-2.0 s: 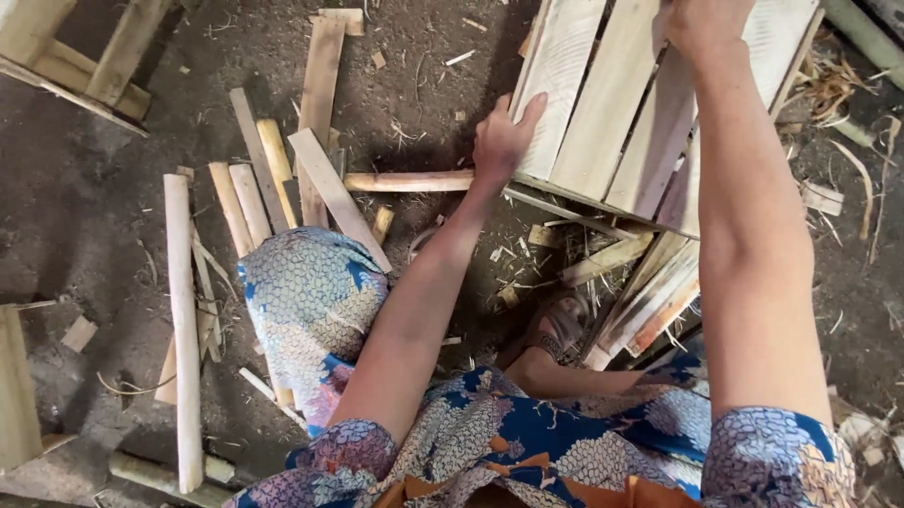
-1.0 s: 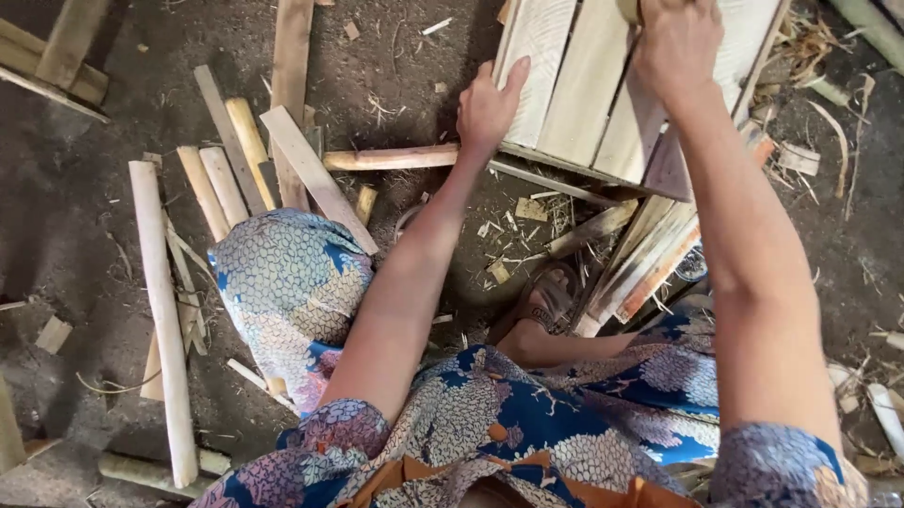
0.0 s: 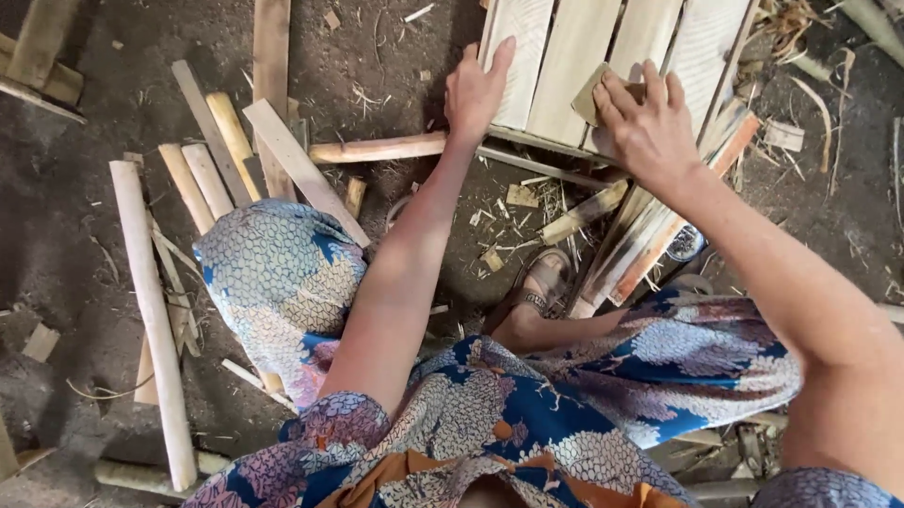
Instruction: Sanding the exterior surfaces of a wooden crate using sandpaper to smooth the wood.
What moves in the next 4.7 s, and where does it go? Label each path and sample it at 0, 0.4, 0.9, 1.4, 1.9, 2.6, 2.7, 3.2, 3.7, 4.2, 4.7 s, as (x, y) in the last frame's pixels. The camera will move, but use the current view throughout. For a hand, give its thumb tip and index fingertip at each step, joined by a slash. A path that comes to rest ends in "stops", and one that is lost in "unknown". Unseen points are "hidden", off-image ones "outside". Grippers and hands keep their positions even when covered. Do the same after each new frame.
folded piece of brown sandpaper: (599, 95) (604, 84) (602, 92) (599, 92) (587, 87) (577, 36) (567, 26) (551, 33) (563, 140) (642, 105) (582, 128)
left hand: (511, 45)/(472, 47) (508, 47)/(470, 47) (508, 48)/(479, 51) (508, 45)/(477, 49) (508, 43)/(474, 48) (509, 44)/(484, 53) (511, 42)/(484, 51) (508, 40)/(481, 50) (509, 40)/(478, 46) (510, 43)/(471, 42) (479, 40)/(482, 45)
right hand: (618, 135)/(599, 83) (609, 110)/(595, 67) (609, 117)/(587, 83) (605, 119)/(581, 82) (584, 113)/(566, 71) (583, 61)/(554, 32) (578, 43)/(556, 14) (554, 50)/(547, 17) (593, 155)/(562, 135) (639, 122)/(612, 104) (613, 150)/(577, 124)

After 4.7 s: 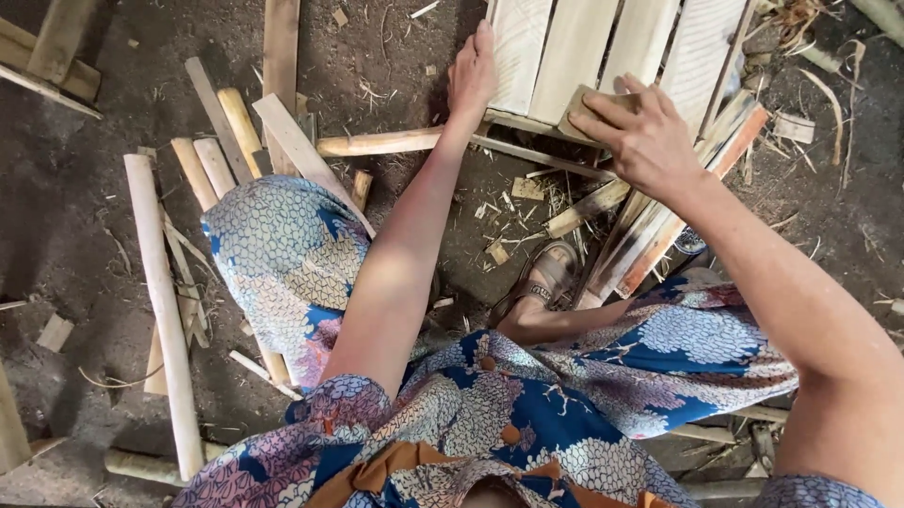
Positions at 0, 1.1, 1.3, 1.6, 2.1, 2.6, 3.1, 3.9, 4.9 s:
folded piece of brown sandpaper: (585, 113) (589, 75) (594, 60) (565, 111) (603, 78) (612, 108) (608, 118) (612, 109) (647, 100)
left hand: (482, 27)/(485, 34) (482, 33)/(483, 31) (484, 31)/(485, 31) (474, 35)/(477, 29) (475, 35)/(477, 28) (478, 35)/(478, 31) (508, 41)/(470, 32) (577, 59)/(581, 10) (610, 94)/(607, 31)
right hand: (616, 134)/(580, 109) (609, 104)/(572, 76) (615, 89)/(579, 54) (607, 128)/(551, 96) (614, 127)/(591, 77) (625, 132)/(600, 97) (637, 145)/(602, 97) (633, 151)/(605, 98) (662, 125)/(644, 90)

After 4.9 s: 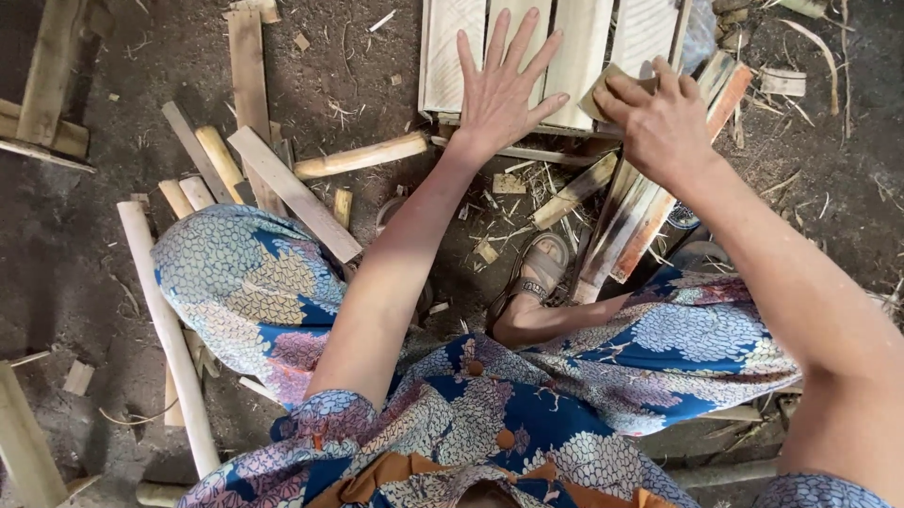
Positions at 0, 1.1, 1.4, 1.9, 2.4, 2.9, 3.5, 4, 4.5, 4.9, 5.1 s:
folded piece of brown sandpaper: (607, 93) (612, 57) (622, 52) (682, 33) (724, 35) (705, 37) (697, 46) (706, 34) (702, 33) (687, 25) (694, 29)
left hand: (567, 93)/(556, 31) (558, 86)/(555, 29) (567, 133)/(560, 40) (567, 121)/(560, 44) (507, 39)/outside (425, 51)/(433, 44) (482, 143)/(520, 129) (476, 127)/(520, 127) (473, 124)/(515, 128) (472, 123)/(512, 129) (463, 124)/(503, 128)
right hand: (627, 116)/(602, 84) (611, 94)/(608, 46) (642, 68)/(627, 46) (691, 48)/(677, 16) (722, 43)/(711, 27) (704, 49)/(693, 23) (683, 65)/(683, 46) (702, 46)/(703, 13) (688, 40)/(697, 3) (679, 42)/outside (681, 32)/outside

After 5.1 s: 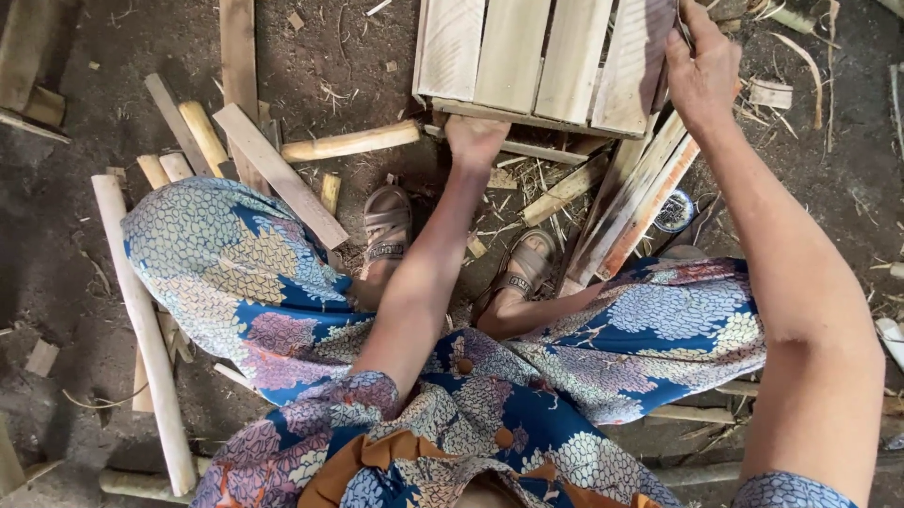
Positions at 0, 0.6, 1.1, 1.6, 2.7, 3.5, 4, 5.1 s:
folded piece of brown sandpaper: (682, 25) (591, 53) (545, 48) (543, 16) outside outside outside (530, 95)
left hand: (456, 114)/(495, 121) (460, 128)/(455, 125) (503, 27)/outside (504, 24)/outside (505, 23)/outside (500, 18)/outside (483, 30)/outside (480, 29)/outside
right hand: (670, 28)/outside (609, 72)/(589, 41) (566, 84)/(536, 47) (551, 63)/(527, 11) outside outside (534, 25)/outside (550, 120)/(519, 76)

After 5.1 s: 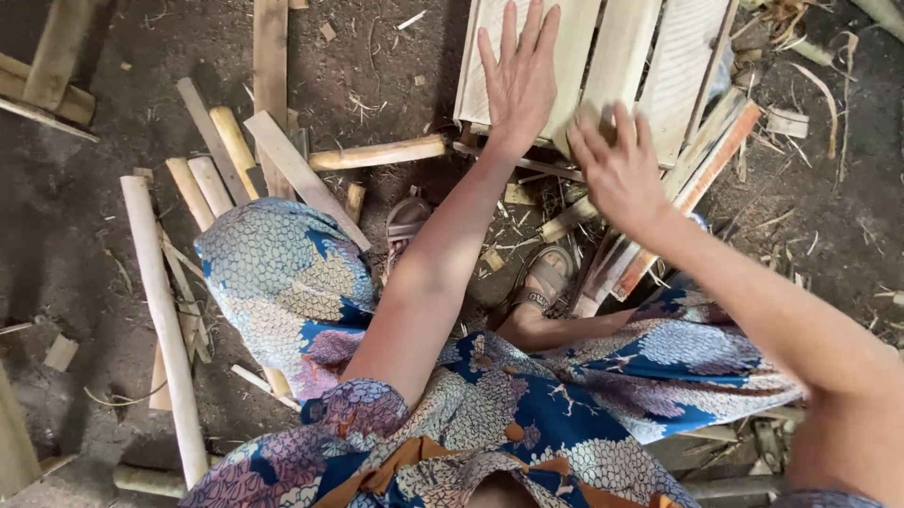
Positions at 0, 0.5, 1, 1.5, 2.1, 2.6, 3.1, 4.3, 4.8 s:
folded piece of brown sandpaper: (581, 133) (590, 139) (672, 85) (634, 133) (622, 115) (635, 48) outside hidden hidden
left hand: (533, 62)/(549, 9) (525, 63)/(547, 4) (532, 61)/(550, 4) (531, 61)/(548, 7) (539, 61)/(549, 9) (578, 53)/outside (596, 81)/(591, 23) (601, 81)/(584, 17) (601, 79)/(579, 14)
right hand: (598, 158)/(572, 114) (603, 169)/(581, 134) (685, 82)/(667, 77) (654, 144)/(634, 124) (637, 146)/(618, 111) (624, 73)/(632, 43) outside outside unknown

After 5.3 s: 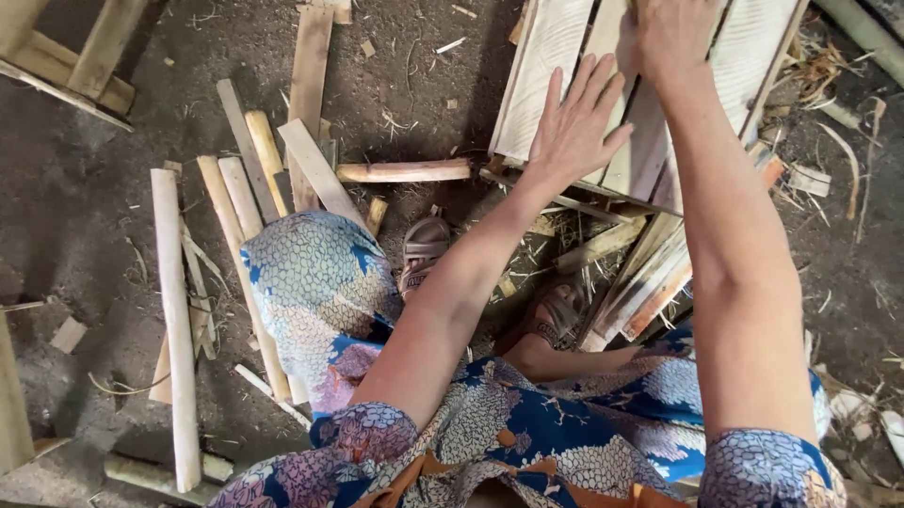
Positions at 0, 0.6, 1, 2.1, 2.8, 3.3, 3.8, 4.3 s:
folded piece of brown sandpaper: hidden (546, 103) (560, 70) (550, 83) (529, 35) (530, 51) (528, 125) (543, 131)
left hand: (627, 127)/(616, 74) (511, 91)/(508, 82) (505, 93)/(506, 75) (505, 95)/(510, 76) (510, 97)/(514, 77) (510, 94)/(514, 80) (506, 100)/(512, 82) (508, 91)/(508, 72)

